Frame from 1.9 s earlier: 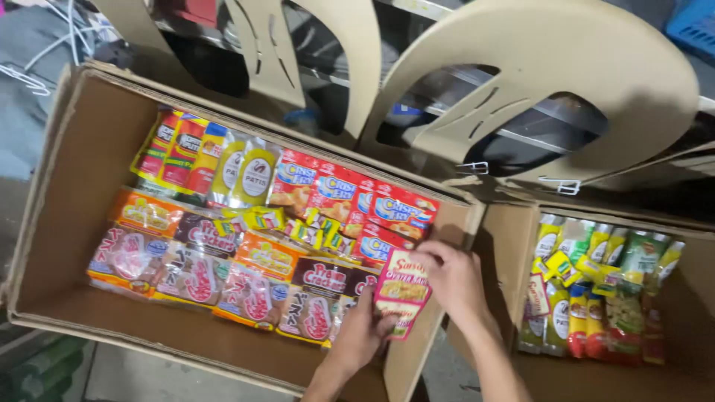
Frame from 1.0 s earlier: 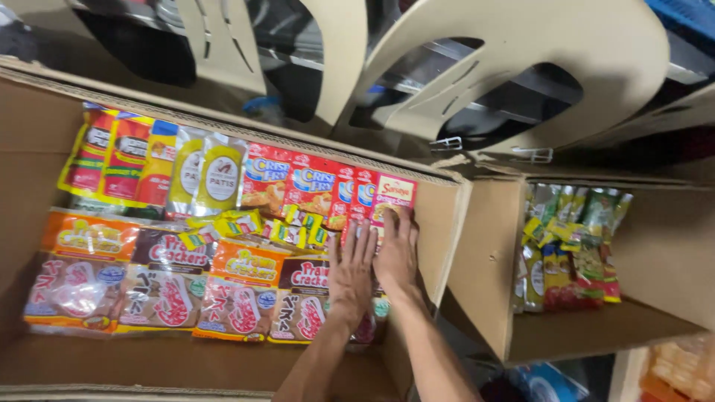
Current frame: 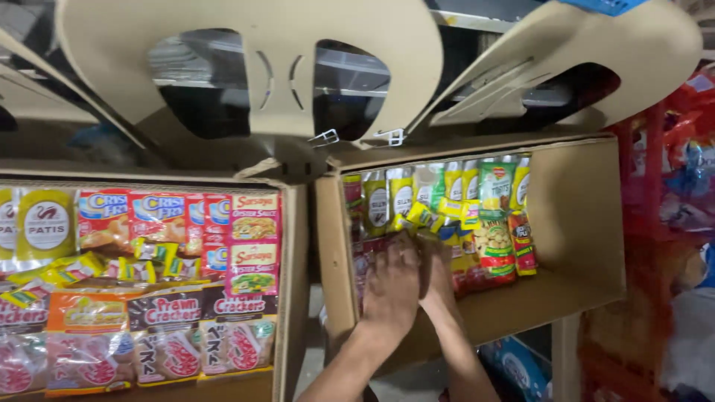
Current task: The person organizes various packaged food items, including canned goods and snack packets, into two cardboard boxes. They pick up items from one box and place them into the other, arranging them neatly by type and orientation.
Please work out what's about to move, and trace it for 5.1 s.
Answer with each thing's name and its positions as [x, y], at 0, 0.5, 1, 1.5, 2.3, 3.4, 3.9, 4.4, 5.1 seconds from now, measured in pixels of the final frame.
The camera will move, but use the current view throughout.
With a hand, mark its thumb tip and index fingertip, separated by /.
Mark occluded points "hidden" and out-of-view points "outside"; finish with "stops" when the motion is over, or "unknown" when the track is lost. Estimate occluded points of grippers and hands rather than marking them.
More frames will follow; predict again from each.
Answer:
pink Sarsaya oyster sauce packet: [373, 248] [397, 244] [392, 248] [229, 242] [242, 220] [211, 211] stops
bunch of small yellow seasoning cube packets: [430, 218] [430, 218] [430, 218] [430, 218] [430, 218] [430, 218] [439, 214] [422, 208] [387, 234]
left hand: [402, 275]/[401, 251] [378, 256]/[379, 234] [390, 257]/[370, 237] [232, 269]/[184, 229] [239, 229]/[230, 200] [422, 248]/[429, 214] [400, 226]/[409, 205] [414, 219]/[406, 205] [367, 235]/[357, 207]
right hand: [403, 255]/[413, 236] [407, 254]/[409, 245] [401, 252]/[419, 207] [235, 258]/[237, 231] [252, 236]/[247, 198] [455, 227]/[456, 208] [455, 215]/[458, 204] [417, 248]/[411, 239] [417, 252]/[418, 234]

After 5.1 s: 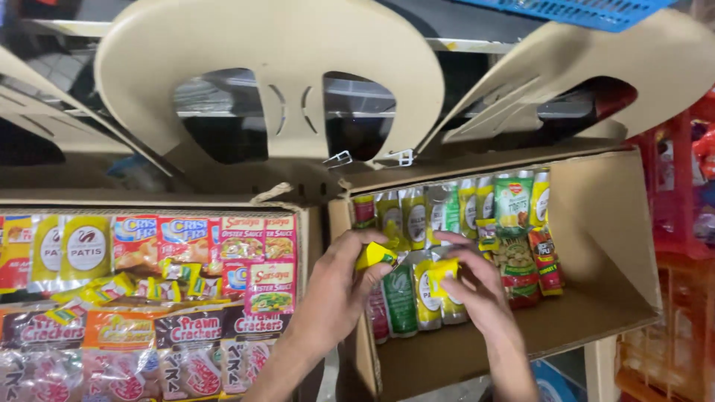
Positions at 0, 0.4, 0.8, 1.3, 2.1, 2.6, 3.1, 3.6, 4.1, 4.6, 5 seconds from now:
bunch of small yellow seasoning cube packets: [408, 266] [292, 276] [188, 297] [94, 294] [19, 277] outside outside outside stops
small yellow and pink seasoning packet: [487, 234] [487, 234] [487, 234] [487, 234] [487, 234] [487, 234] [487, 234] [487, 234] [487, 234] [487, 234] [467, 248]
left hand: [388, 268]/[378, 239] [260, 272]/[244, 232] [164, 307]/[161, 275] [29, 299]/outside outside outside outside [59, 309]/[8, 284] [347, 297]/[350, 270] [409, 244]/[419, 212] [411, 244]/[419, 222]
right hand: [440, 281]/[441, 262] [304, 309]/[299, 285] [182, 328]/[174, 309] [116, 303]/[117, 282] outside outside [5, 307]/outside [102, 358]/[90, 325] [407, 294]/[411, 277] [473, 245]/[481, 221] [464, 254]/[471, 239]

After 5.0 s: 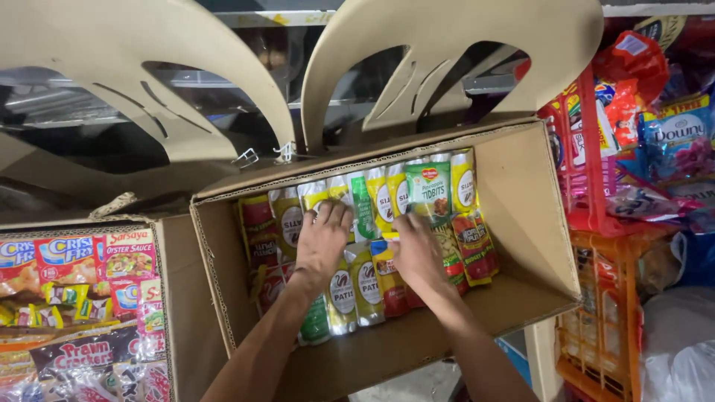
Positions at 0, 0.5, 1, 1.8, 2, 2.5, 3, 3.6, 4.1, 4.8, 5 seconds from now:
small tan square packet: hidden [312, 214] [126, 257] outside outside [7, 284] outside stops
small yellow and pink seasoning packet: [393, 234] [384, 226] [257, 250] [12, 294] [24, 303] [30, 300] [20, 326] stops
left hand: [336, 233]/[344, 210] [300, 225]/[291, 214] [98, 270]/[88, 260] outside outside [24, 323]/[16, 294] outside outside [186, 401]/[201, 368] [261, 384]/[263, 360] [288, 376]/[287, 356]
right hand: [393, 241]/[398, 225] [383, 236]/[397, 213] [261, 275]/[260, 266] [34, 301]/[28, 279] [39, 307]/[40, 288] [62, 305]/[44, 292] [65, 342]/[50, 323] [243, 394]/[247, 358] [359, 371]/[361, 347] [388, 390]/[389, 365] [388, 388]/[389, 363]

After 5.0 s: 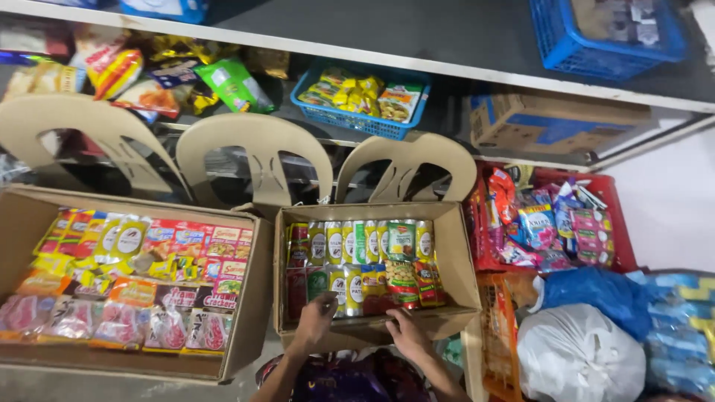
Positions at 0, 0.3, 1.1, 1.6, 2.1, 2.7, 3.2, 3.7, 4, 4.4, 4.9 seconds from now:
green Del Monte pineapple tidbits pouch: [401, 239] [401, 239] [401, 239] [412, 230] [421, 252] [384, 296] [293, 364] outside [128, 389] [88, 342] [42, 294]
red and cream Jolly mushrooms pouch: [401, 279] [401, 279] [401, 279] [410, 272] [381, 274] [329, 326] outside outside outside outside outside
left hand: [336, 303]/[335, 295] [347, 305]/[345, 297] [406, 274]/[396, 271] [414, 276]/[396, 269] [386, 285]/[382, 276] [317, 317]/[320, 308] outside/[210, 399] outside outside outside/[19, 386] outside/[14, 307]
right hand: [387, 322]/[389, 311] [390, 325]/[392, 315] [428, 266]/[424, 264] [404, 247]/[410, 244] [420, 270]/[419, 261] [385, 289]/[376, 287] [310, 340]/[302, 332] [212, 384]/[207, 377] [163, 357]/[162, 350] [125, 323]/[126, 314] [87, 312]/[100, 284]

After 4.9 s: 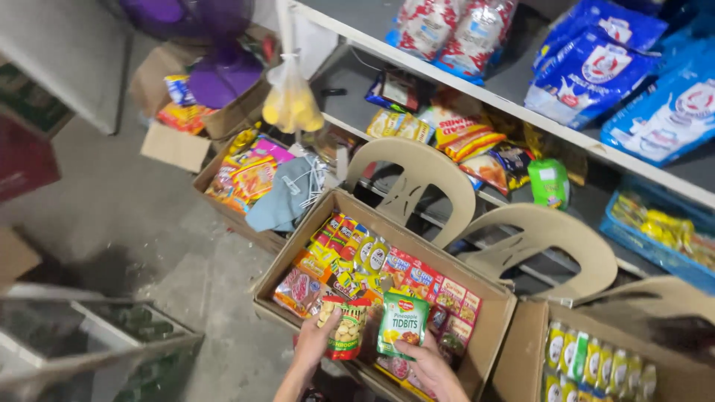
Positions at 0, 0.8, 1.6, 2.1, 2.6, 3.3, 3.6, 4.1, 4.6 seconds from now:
green Del Monte pineapple tidbits pouch: [402, 325] [395, 283] [399, 265] stops
red and cream Jolly mushrooms pouch: [343, 327] [342, 316] [360, 290] [390, 279] [386, 286] [380, 278] stops
left hand: [338, 311]/[344, 313] [340, 299]/[343, 301] [359, 275]/[358, 275] [388, 277]/[381, 259] [384, 285]/[382, 266] [375, 312]/[374, 294] [368, 324]/[367, 308] [387, 354]/[395, 340] outside
right hand: [397, 345]/[399, 320] [396, 284]/[405, 280] [404, 265]/[414, 271] [391, 284]/[404, 274] [383, 291]/[400, 278] [392, 324]/[405, 312] [405, 347]/[414, 337] [417, 375]/[418, 361] outside

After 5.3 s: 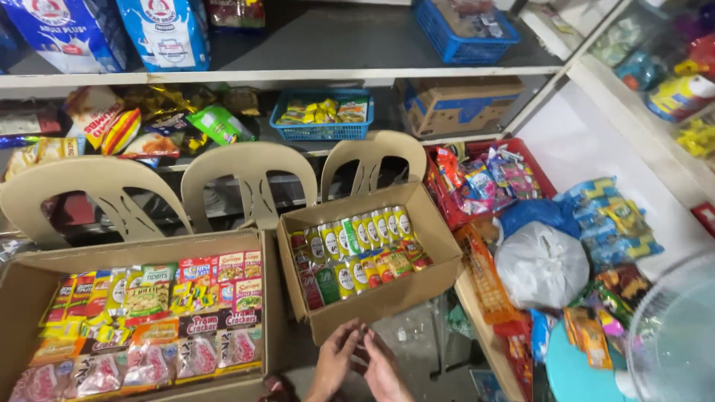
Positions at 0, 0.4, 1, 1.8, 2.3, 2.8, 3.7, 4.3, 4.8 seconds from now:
red and yellow Datu Puti sachet: hidden hidden [408, 241] [391, 254] [391, 246] [389, 246] [380, 245] [387, 255] [366, 274]
red and yellow Datu Puti sachet: [414, 255] [414, 255] [414, 255] [404, 262] [411, 244] [404, 242] [401, 230] stops
yellow Patis fish sauce pouch: hidden hidden [397, 226] [397, 226] [397, 226] [397, 226] [396, 239] [396, 251] [367, 265]
left hand: [354, 336]/[358, 324] [362, 301]/[363, 297] [371, 275]/[371, 271] [397, 261]/[390, 259] [384, 245]/[389, 251] [384, 247]/[388, 253] [375, 242]/[378, 246] [371, 249]/[377, 245] [373, 260]/[361, 255]
right hand: [371, 338]/[361, 325] [378, 311]/[369, 304] [389, 265]/[384, 266] [402, 279]/[415, 272] [399, 269]/[394, 263] [396, 245]/[401, 232] [408, 241]/[408, 243] [389, 224]/[391, 236] [372, 246]/[363, 246]

